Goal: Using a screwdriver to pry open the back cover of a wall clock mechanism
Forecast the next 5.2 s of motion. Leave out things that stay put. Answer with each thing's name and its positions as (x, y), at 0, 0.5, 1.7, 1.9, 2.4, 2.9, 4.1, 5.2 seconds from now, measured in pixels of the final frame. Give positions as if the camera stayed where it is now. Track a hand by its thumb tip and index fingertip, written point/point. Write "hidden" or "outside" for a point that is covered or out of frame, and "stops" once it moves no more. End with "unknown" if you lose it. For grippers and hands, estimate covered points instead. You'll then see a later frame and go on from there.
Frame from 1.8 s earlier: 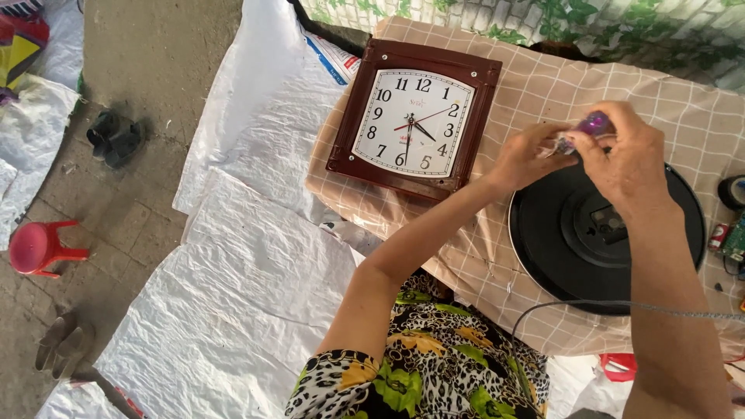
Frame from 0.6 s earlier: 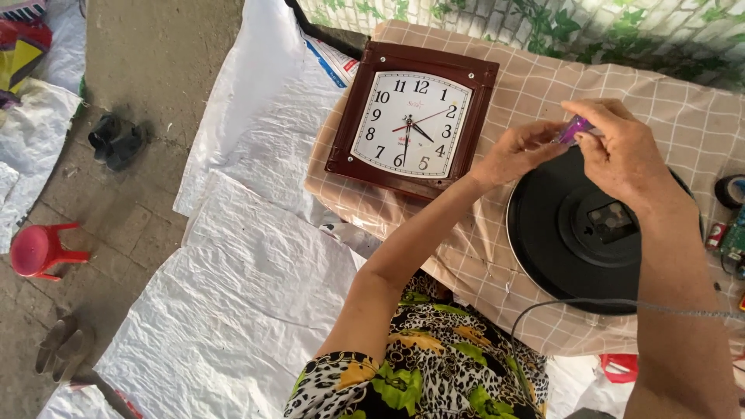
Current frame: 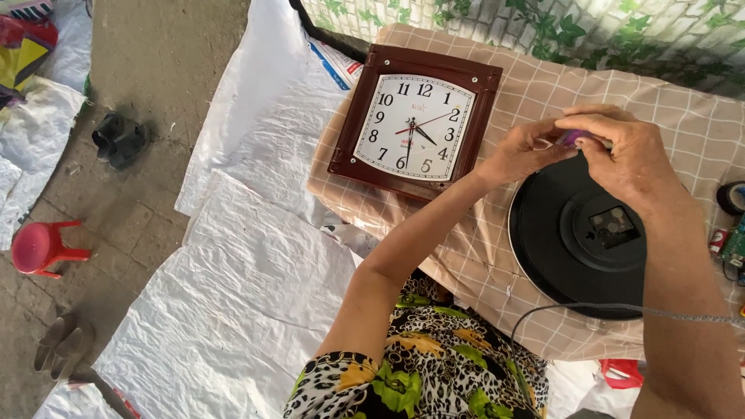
right hand: (587, 150)/(561, 124) (580, 143)/(568, 116) (570, 125)/(610, 128) (593, 142)/(589, 116) (591, 141)/(587, 117) (594, 139)/(588, 115) (576, 126)/(610, 106) (591, 140)/(591, 118)

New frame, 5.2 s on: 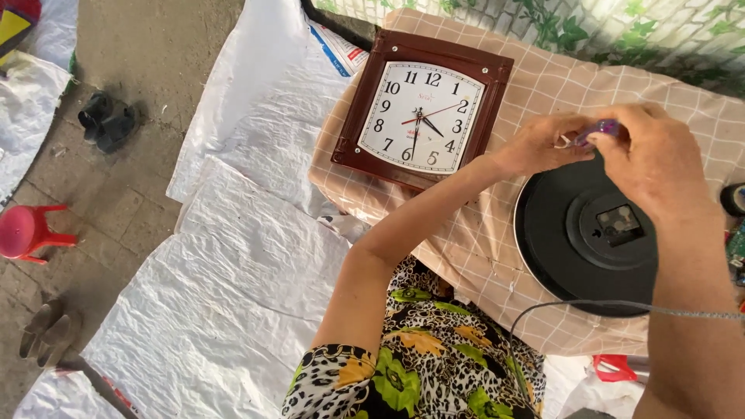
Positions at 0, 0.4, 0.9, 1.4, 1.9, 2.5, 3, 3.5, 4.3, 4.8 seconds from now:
purple-handled screwdriver: (588, 135) (590, 134) (588, 138) (587, 139) (591, 134) (586, 141) (588, 143) (596, 151) (593, 148) (587, 151)
left hand: (588, 156)/(598, 134) (589, 153)/(599, 133) (584, 158)/(595, 138) (582, 163)/(598, 128) (582, 161)/(591, 124) (579, 161)/(592, 137) (585, 166)/(590, 148) (582, 170)/(599, 140) (582, 175)/(596, 142) (583, 177)/(595, 152)
right hand: (602, 139)/(604, 117) (607, 143)/(601, 114) (602, 144)/(602, 122) (585, 131)/(617, 127) (594, 118)/(628, 116) (585, 125)/(624, 138) (588, 122)/(632, 142) (598, 129)/(641, 150) (599, 132)/(636, 138) (591, 128)/(633, 140)

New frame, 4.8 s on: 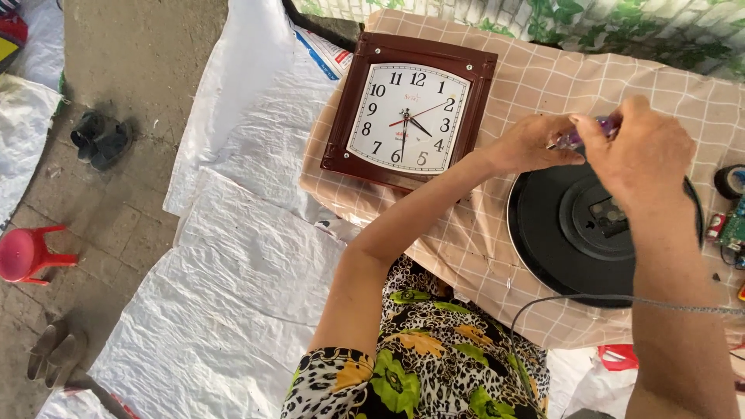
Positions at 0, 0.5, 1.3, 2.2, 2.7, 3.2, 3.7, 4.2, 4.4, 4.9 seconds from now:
purple-handled screwdriver: (577, 137) (582, 140) (579, 133) (592, 149) (587, 146) (584, 133) (586, 133) (584, 129) stops
left hand: (576, 164)/(586, 138) (564, 157)/(579, 121) (528, 166)/(538, 146) (531, 167)/(536, 154) (556, 167)/(553, 127) (578, 154)/(594, 126) (581, 158)/(595, 122) (581, 155)/(594, 123) (580, 148)/(591, 122) (579, 149)/(587, 129)
right hand: (580, 114)/(623, 123) (590, 117)/(629, 126) (594, 115)/(618, 126) (615, 134)/(624, 129) (602, 125)/(653, 146) (591, 129)/(618, 123) (592, 127)/(618, 122) (590, 116)/(621, 118) (582, 111)/(624, 124) (583, 111)/(620, 118)

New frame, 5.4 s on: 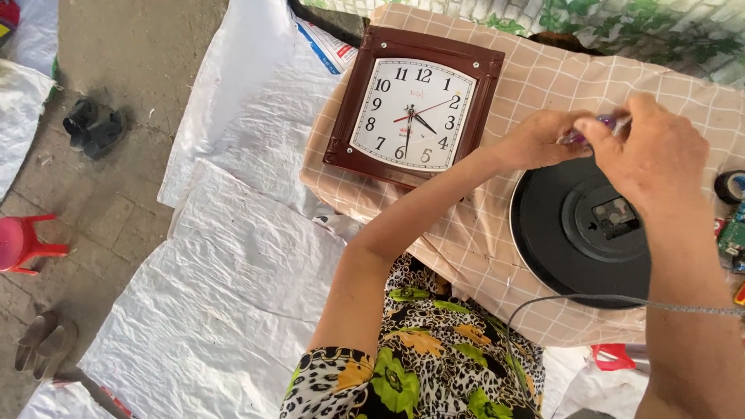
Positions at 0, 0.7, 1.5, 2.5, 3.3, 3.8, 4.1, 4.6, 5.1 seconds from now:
purple-handled screwdriver: (583, 133) (590, 136) (580, 135) (636, 234) (591, 166) (590, 163) (590, 161) (592, 157) (593, 148)
left hand: (586, 155)/(598, 133) (583, 159)/(602, 135) (579, 158)/(588, 140) (533, 161)/(539, 161) (561, 174)/(593, 158) (566, 173)/(593, 160) (567, 172)/(594, 158) (567, 174)/(588, 154) (577, 167)/(581, 143)
right hand: (586, 120)/(629, 119) (594, 126)/(621, 132) (580, 128)/(610, 108) (688, 258)/(695, 255) (613, 161)/(629, 163) (611, 154)/(631, 158) (612, 151)/(631, 153) (609, 151)/(624, 143) (615, 139)/(621, 122)

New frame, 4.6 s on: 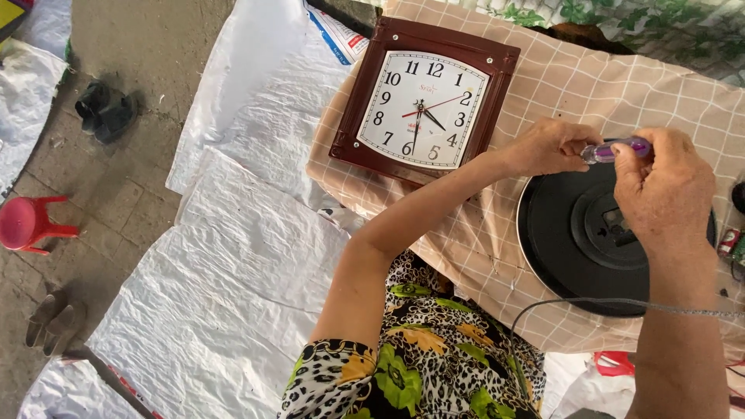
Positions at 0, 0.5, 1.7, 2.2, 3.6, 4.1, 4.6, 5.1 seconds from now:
purple-handled screwdriver: (605, 152) (607, 143) (609, 131) (609, 117) stops
left hand: (578, 170)/(601, 150) (589, 163)/(594, 138) (612, 152)/(605, 130) (607, 138)/(614, 117) (611, 136)/(609, 116) (609, 136)/(611, 118) (611, 143)/(616, 123) (610, 139)/(623, 121)
right hand: (624, 146)/(640, 138) (630, 134)/(638, 116) (618, 122)/(642, 115) (616, 126)/(620, 105) (619, 112)/(636, 103) (619, 118)/(630, 86) (620, 125)/(619, 93) (630, 122)/(619, 97)

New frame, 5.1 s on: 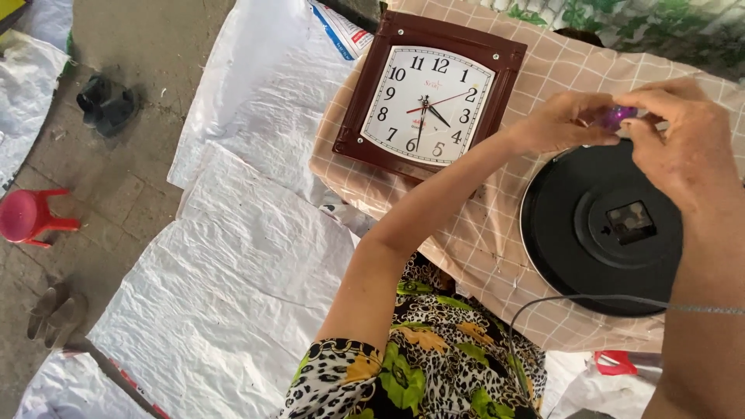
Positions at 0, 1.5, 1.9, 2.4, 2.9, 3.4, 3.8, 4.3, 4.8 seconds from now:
left hand: (613, 143)/(626, 124) (619, 134)/(612, 106) (611, 135)/(622, 123) (609, 143)/(620, 115) (613, 146)/(612, 121) (623, 136)/(616, 119) (613, 142)/(618, 122) (604, 138)/(614, 121) (610, 136)/(620, 117)
right hand: (633, 126)/(623, 100) (626, 105)/(644, 82) (628, 119)/(620, 94) (627, 120)/(623, 97) (622, 117)/(631, 101) (625, 105)/(647, 105) (632, 127)/(611, 92) (642, 129)/(615, 98) (636, 125)/(619, 93)

